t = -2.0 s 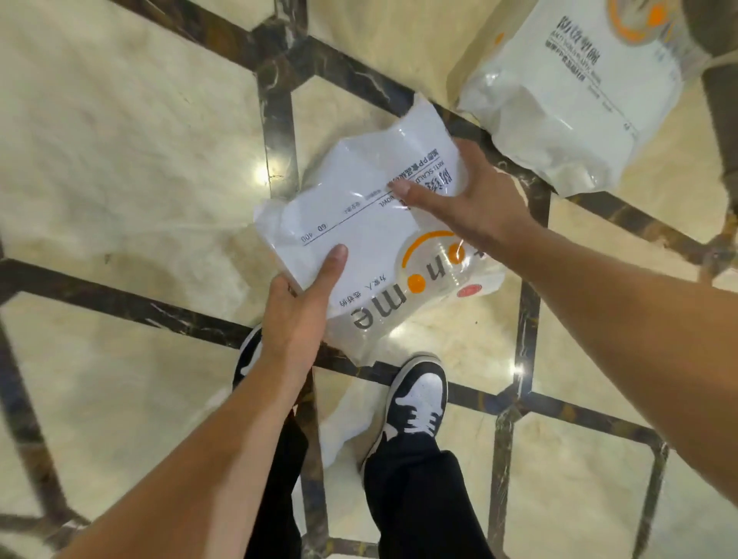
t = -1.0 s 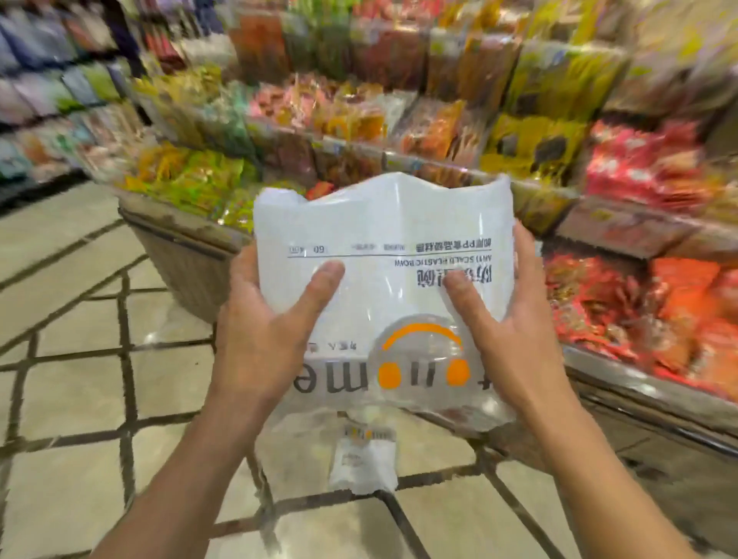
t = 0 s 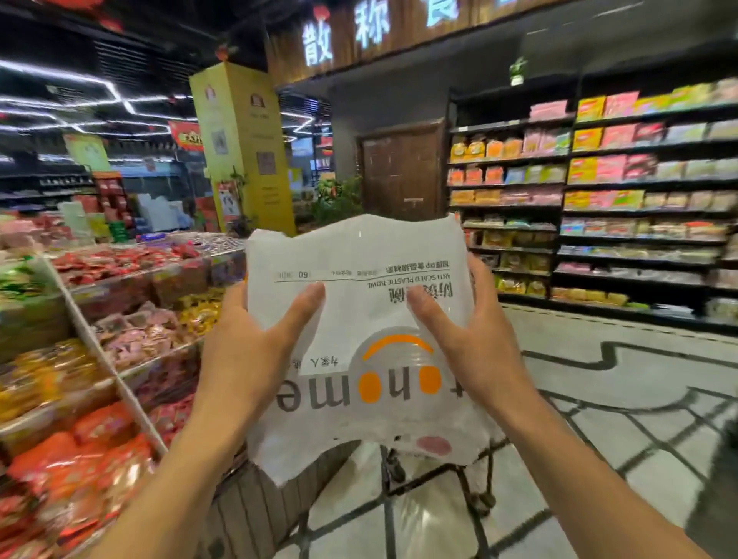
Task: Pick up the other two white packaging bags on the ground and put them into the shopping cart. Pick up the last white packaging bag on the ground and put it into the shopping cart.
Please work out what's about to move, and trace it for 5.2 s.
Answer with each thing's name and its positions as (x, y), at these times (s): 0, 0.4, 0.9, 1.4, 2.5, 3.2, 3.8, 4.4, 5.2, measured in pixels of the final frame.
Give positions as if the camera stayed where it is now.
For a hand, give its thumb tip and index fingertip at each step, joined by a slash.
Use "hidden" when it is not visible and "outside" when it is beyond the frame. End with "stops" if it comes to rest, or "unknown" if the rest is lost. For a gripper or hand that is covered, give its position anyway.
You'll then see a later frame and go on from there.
white tohome bag of plastic bowls: (367, 343) (526, 312) (534, 281) (540, 277) (520, 250) (476, 301) (473, 324) (483, 309) hidden
left hand: (312, 287)/(282, 279) (502, 267)/(470, 268) (513, 249)/(492, 251) (528, 248)/(509, 251) (507, 241)/(491, 250) (462, 300)/(454, 308) (462, 329)/(452, 336) (458, 308)/(441, 312) (520, 332)/(512, 348)
right hand: (410, 287)/(446, 249) (566, 276)/(594, 253) (558, 253)/(583, 241) (561, 256)/(575, 248) (528, 238)/(534, 230) (472, 297)/(468, 291) (461, 318)/(454, 321) (462, 293)/(444, 298) (486, 303)/(451, 305)

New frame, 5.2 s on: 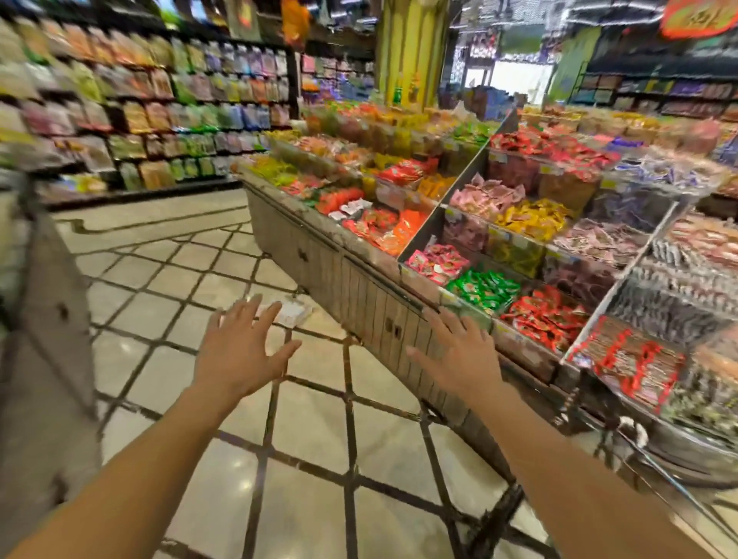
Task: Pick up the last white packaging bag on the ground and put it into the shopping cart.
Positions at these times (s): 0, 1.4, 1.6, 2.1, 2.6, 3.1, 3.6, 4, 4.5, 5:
white tohome bag of plastic bowls: (291, 311) (291, 311) (291, 311) (291, 311) (291, 311) (291, 311) (290, 311) (289, 305) (285, 240) (300, 148)
left hand: (300, 338)/(275, 305) (204, 187)/(191, 182) (207, 180)/(198, 177) (233, 182)/(225, 177) (257, 203)/(252, 206) (272, 271)/(270, 274) (284, 299)/(280, 298) (282, 293)/(278, 291) (275, 231)/(274, 226) (286, 143)/(294, 135)
right hand: (405, 341)/(424, 306) (238, 179)/(247, 166) (241, 175)/(251, 164) (257, 182)/(266, 176) (271, 205)/(281, 208) (281, 277)/(291, 277) (293, 302)/(310, 305) (290, 298)/(306, 301) (284, 233)/(300, 237) (294, 146)/(313, 147)

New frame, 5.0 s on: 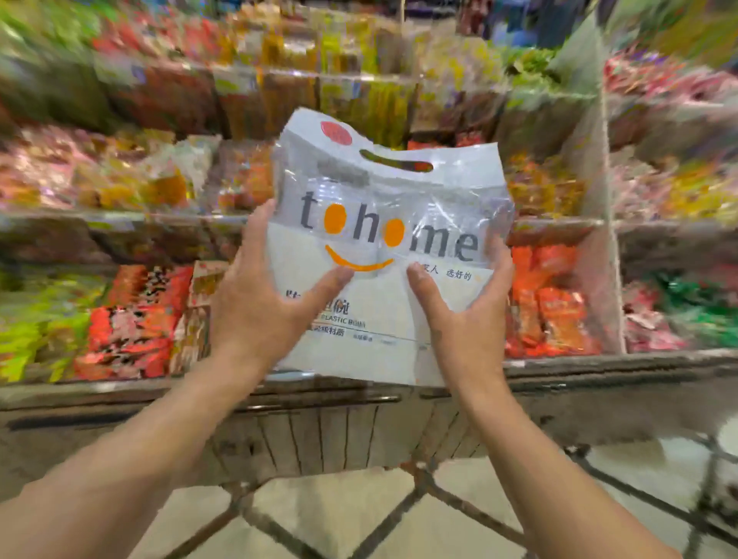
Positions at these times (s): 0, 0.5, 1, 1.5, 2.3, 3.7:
white tohome bag of plastic bowls: (386, 254) outside hidden hidden hidden outside
left hand: (346, 272)/(281, 203) outside unknown
right hand: (413, 267)/(488, 232) outside unknown

